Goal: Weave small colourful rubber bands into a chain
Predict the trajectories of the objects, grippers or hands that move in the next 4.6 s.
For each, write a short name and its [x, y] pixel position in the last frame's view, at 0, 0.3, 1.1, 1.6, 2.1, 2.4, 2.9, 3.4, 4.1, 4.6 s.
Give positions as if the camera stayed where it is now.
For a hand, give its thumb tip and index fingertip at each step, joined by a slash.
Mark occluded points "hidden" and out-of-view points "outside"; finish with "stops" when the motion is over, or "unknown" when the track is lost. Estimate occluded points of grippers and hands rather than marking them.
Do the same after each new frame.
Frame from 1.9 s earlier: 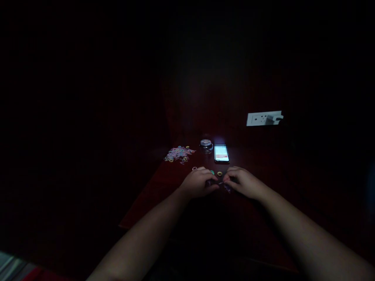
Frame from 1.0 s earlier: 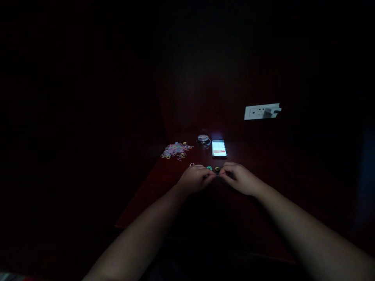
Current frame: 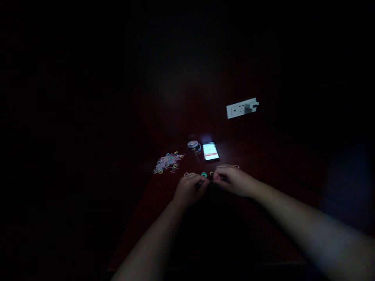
left hand: [208, 182]/[207, 184] [208, 182]/[207, 183] [207, 182]/[207, 183] [207, 183]/[208, 184] [208, 184]/[208, 185] [204, 178]/[204, 179] [208, 179]/[208, 180] [210, 180]/[210, 181] [213, 183]/[214, 184] [215, 182]/[213, 180]

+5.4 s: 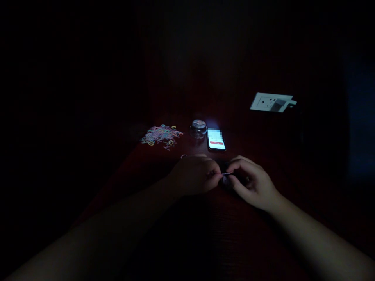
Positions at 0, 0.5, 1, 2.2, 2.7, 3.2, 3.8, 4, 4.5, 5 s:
left hand: [220, 176]/[218, 176] [219, 176]/[219, 176] [219, 175]/[218, 174] [218, 179]/[219, 178] [217, 182]/[218, 181] [217, 183]/[218, 183] [217, 182]/[216, 182] [210, 174]/[210, 175] [217, 193]/[222, 190] [216, 192]/[221, 187]
right hand: [230, 178]/[229, 174] [229, 175]/[229, 175] [230, 175]/[230, 175] [229, 174]/[228, 175] [232, 167]/[232, 170] [231, 175]/[228, 179] [230, 176]/[227, 179] [229, 176]/[226, 179] [231, 172]/[225, 174] [231, 172]/[225, 175]

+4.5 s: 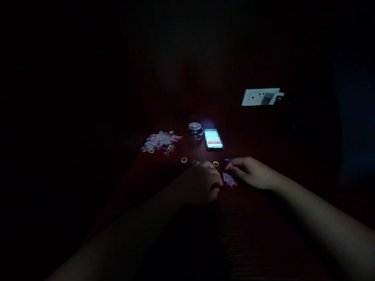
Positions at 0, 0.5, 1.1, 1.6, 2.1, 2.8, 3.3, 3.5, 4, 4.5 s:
small pink rubber band: [221, 183] [221, 183] [213, 179] hidden hidden hidden hidden hidden hidden hidden
small pale pink rubber band: hidden hidden hidden hidden hidden hidden hidden hidden [157, 159] [194, 163]
left hand: [219, 191]/[224, 187] [218, 190]/[222, 184] [211, 178]/[215, 178] [163, 156]/[166, 150] [163, 151]/[165, 150] [161, 157]/[162, 154] [159, 158]/[160, 160] [159, 156]/[159, 158] [157, 157]/[158, 157] [192, 161]/[191, 161]
right hand: [231, 169]/[225, 171] [230, 169]/[225, 172] [230, 166]/[229, 170] [231, 161]/[231, 165] [234, 157]/[232, 160] [237, 161]/[235, 162] [240, 160]/[234, 159] [237, 162]/[233, 161] [237, 162]/[232, 162] [218, 170]/[216, 163]

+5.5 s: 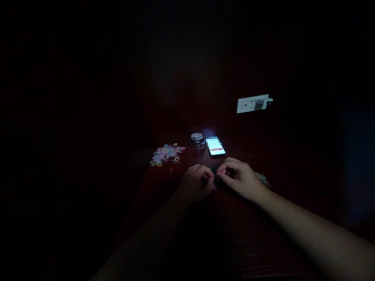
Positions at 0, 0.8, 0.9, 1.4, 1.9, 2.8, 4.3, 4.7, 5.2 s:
small pale pink rubber band: [215, 175] [219, 170] [220, 171] [220, 172] [220, 169] [221, 170] [221, 172] [221, 172] [218, 174]
left hand: [211, 177]/[211, 178] [216, 172]/[216, 172] [216, 172]/[216, 172] [216, 172]/[216, 173] [216, 172]/[215, 171] [216, 171]/[217, 173] [216, 172]/[216, 174] stops
right hand: [219, 172]/[220, 176] [221, 170]/[219, 167] [223, 169]/[221, 169] [223, 174]/[222, 172] [225, 169]/[225, 172] [225, 169]/[224, 172] [225, 173]/[224, 174] [225, 173]/[226, 174] [225, 178]/[223, 181]

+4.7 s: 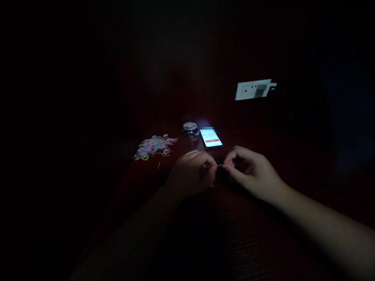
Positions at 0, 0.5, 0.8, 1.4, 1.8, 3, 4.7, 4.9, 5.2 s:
small pale pink rubber band: [220, 165] [216, 168] [216, 169] [217, 169] [216, 170] [209, 179] hidden hidden hidden
small lilac rubber band: [159, 165] [159, 165] [159, 165] [159, 165] [159, 165] [159, 165] [155, 164] [159, 162] [196, 158]
left hand: [214, 167]/[213, 169] [211, 167]/[211, 168] [210, 167]/[209, 168] [211, 169]/[210, 170] [209, 170]/[209, 171] [205, 175]/[206, 177] [159, 164]/[154, 166] [162, 161]/[160, 165] [192, 160]/[191, 162]
right hand: [225, 167]/[226, 168] [224, 173]/[223, 176] [224, 173]/[223, 176] [225, 170]/[224, 171] [226, 171]/[224, 173] [224, 166]/[226, 168] [234, 159]/[229, 164] [235, 159]/[230, 164] [227, 162]/[223, 160]

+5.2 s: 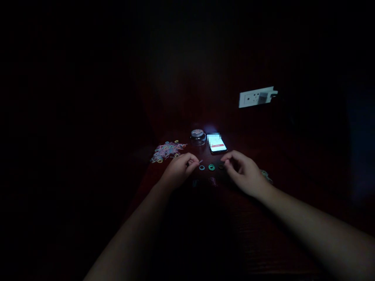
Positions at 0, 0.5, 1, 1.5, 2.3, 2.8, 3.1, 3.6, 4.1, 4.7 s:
small lilac rubber band: [200, 162] [216, 167] [215, 167] [215, 168] [215, 170] stops
left hand: [197, 163]/[197, 164] [212, 169]/[210, 169] [212, 172]/[212, 167] [210, 170]/[212, 168] [212, 172]/[214, 171] [212, 173]/[214, 173] [212, 173]/[214, 173] [212, 174]/[214, 173] [213, 174]/[214, 171] [212, 174]/[215, 170]
right hand: [225, 165]/[222, 163] [218, 168]/[213, 167] [219, 167]/[216, 169] [219, 167]/[217, 169] [218, 171]/[216, 173] [220, 171]/[217, 174] stops

